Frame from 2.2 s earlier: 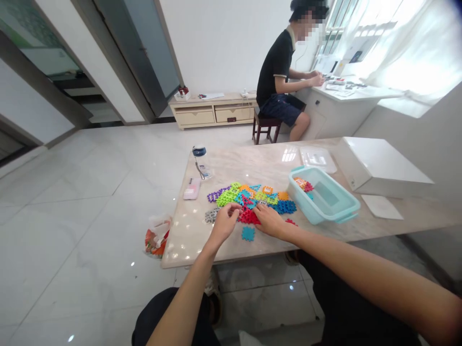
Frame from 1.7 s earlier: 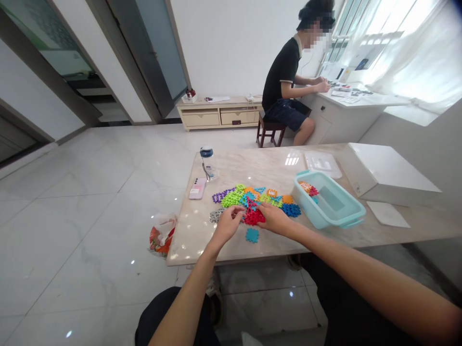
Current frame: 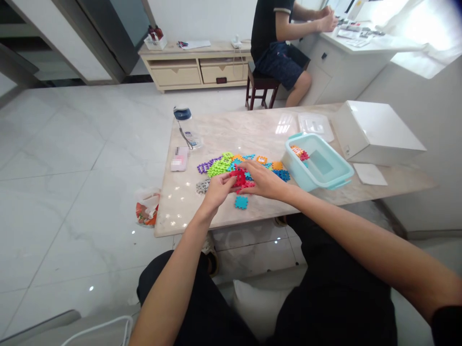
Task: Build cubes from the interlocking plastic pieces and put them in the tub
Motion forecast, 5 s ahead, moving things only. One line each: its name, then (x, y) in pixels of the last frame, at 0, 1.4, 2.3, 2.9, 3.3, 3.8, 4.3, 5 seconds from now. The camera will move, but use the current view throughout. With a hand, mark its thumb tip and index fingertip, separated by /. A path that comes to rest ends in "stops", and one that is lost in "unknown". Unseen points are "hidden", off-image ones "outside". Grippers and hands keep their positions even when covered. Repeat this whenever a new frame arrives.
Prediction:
red interlocking plastic pieces: (240, 179) (227, 180) (239, 177) (239, 185) (236, 180) (234, 182) (235, 185) (242, 185)
left hand: (241, 176)/(241, 176) (217, 174)/(215, 170) (225, 172)/(222, 170) (242, 184)/(241, 183) (232, 174)/(237, 179) (231, 174)/(241, 175) (236, 173)/(241, 175) (251, 173)/(251, 177)
right hand: (241, 190)/(237, 172) (238, 194)/(240, 185) (243, 186)/(242, 175) (238, 197)/(234, 182) (234, 192)/(232, 180) (233, 193)/(226, 178) (231, 190)/(226, 179) (239, 193)/(232, 172)

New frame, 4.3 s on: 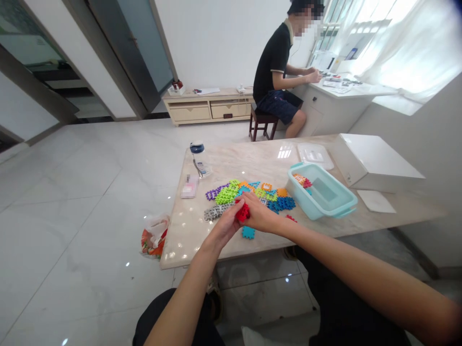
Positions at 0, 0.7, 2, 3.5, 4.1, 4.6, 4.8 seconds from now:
red interlocking plastic pieces: (243, 211) (249, 212) (246, 203) (245, 202) (245, 204) (249, 200) (251, 200)
left hand: (244, 200)/(249, 202) (257, 200)/(258, 204) (241, 194)/(243, 199) (240, 192)/(249, 200) (241, 192)/(247, 203) stops
right hand: (239, 217)/(234, 205) (246, 220)/(239, 199) (258, 208)/(241, 194) (247, 192)/(246, 194) (248, 196)/(250, 193) (252, 190)/(254, 187) (253, 188)/(256, 186)

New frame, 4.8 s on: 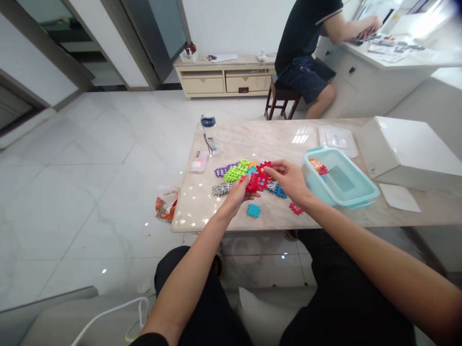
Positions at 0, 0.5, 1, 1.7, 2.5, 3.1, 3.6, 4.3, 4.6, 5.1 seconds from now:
left hand: (252, 173)/(255, 181) (256, 176)/(254, 180) (253, 174)/(253, 179) (258, 175)/(260, 186) (256, 174)/(265, 186) (254, 174)/(269, 181) (248, 174)/(267, 178) (253, 179)/(261, 182) (252, 177)/(261, 179) (247, 172)/(260, 176)
right hand: (264, 168)/(266, 166) (267, 169)/(268, 167) (258, 189)/(249, 177) (260, 186)/(258, 170) (252, 192)/(254, 186) (251, 192)/(254, 186) (247, 189)/(248, 181) (258, 168)/(256, 161) (248, 181)/(246, 168) (247, 182)/(249, 169)

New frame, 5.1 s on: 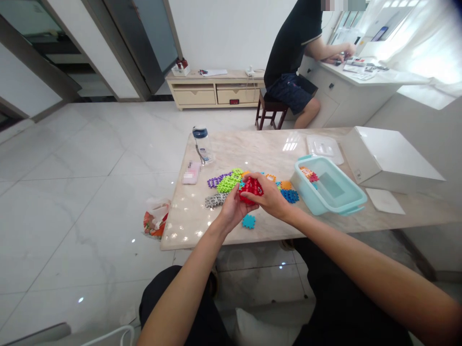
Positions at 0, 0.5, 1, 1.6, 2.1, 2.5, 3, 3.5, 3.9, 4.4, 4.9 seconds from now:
red interlocking plastic pieces: (250, 190) (252, 190) (254, 192) (256, 190) (257, 185) (260, 191) (261, 190) (247, 190) (245, 192) (244, 195) (244, 197)
left hand: (241, 183)/(254, 187) (242, 185)/(251, 184) (242, 185)/(253, 185) (255, 189)/(253, 189) (253, 186)/(249, 186) (257, 194)/(259, 190) (260, 194)/(261, 189) (247, 187)/(249, 189) (241, 185)/(249, 189) (239, 184)/(245, 191) (242, 185)/(240, 189)
right hand: (243, 194)/(244, 180) (247, 196)/(247, 181) (253, 198)/(250, 185) (260, 185)/(257, 184) (265, 168)/(261, 177) (265, 168)/(256, 184) (262, 173)/(258, 181) (239, 184)/(244, 187) (238, 184)/(246, 191) unknown

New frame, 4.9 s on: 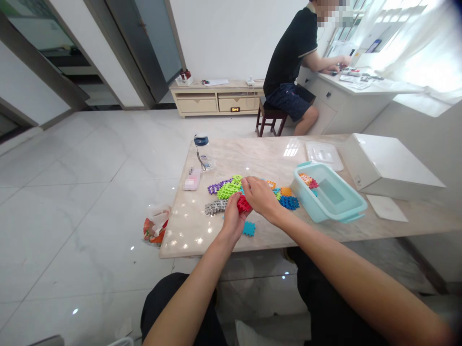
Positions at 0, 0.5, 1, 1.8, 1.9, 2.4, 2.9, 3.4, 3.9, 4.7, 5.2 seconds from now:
left hand: (242, 192)/(240, 196) (232, 193)/(239, 188) (236, 195)/(238, 195) (243, 190)/(247, 195) (244, 193)/(248, 197) (240, 191)/(248, 195) (240, 191)/(252, 198) (235, 186)/(250, 193) (245, 191)/(253, 193) (249, 194)/(255, 200) (257, 206)/(258, 205)
right hand: (241, 182)/(242, 190) (233, 190)/(229, 198) (233, 191)/(225, 183) (239, 219)/(234, 195) (239, 217)/(234, 195) (235, 221)/(231, 192) (235, 213)/(231, 192) (238, 221)/(234, 203) (245, 203)/(241, 193) (242, 213)/(241, 193) (248, 218)/(243, 200)

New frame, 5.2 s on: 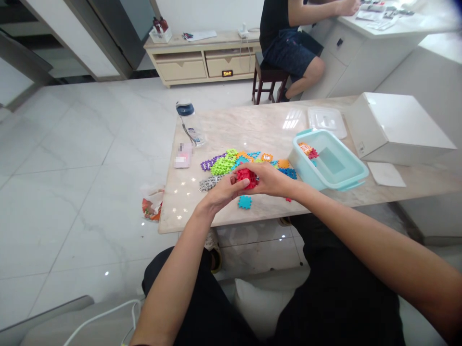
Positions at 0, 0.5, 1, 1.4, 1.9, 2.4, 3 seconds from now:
red interlocking plastic pieces: (245, 178) (245, 179) (257, 175) (262, 175) (229, 174) (237, 174) (334, 134)
left hand: (249, 179)/(251, 179) (249, 178)/(249, 182) (260, 172)/(258, 170) (263, 177)/(258, 178) (235, 174)/(233, 175) (239, 175)/(238, 173) (253, 167)/(252, 169)
right hand: (241, 192)/(234, 175) (239, 194)/(233, 174) (251, 188)/(247, 173) (259, 185)/(255, 175) (234, 182)/(235, 170) (239, 180)/(239, 177) (330, 137)/(335, 136)

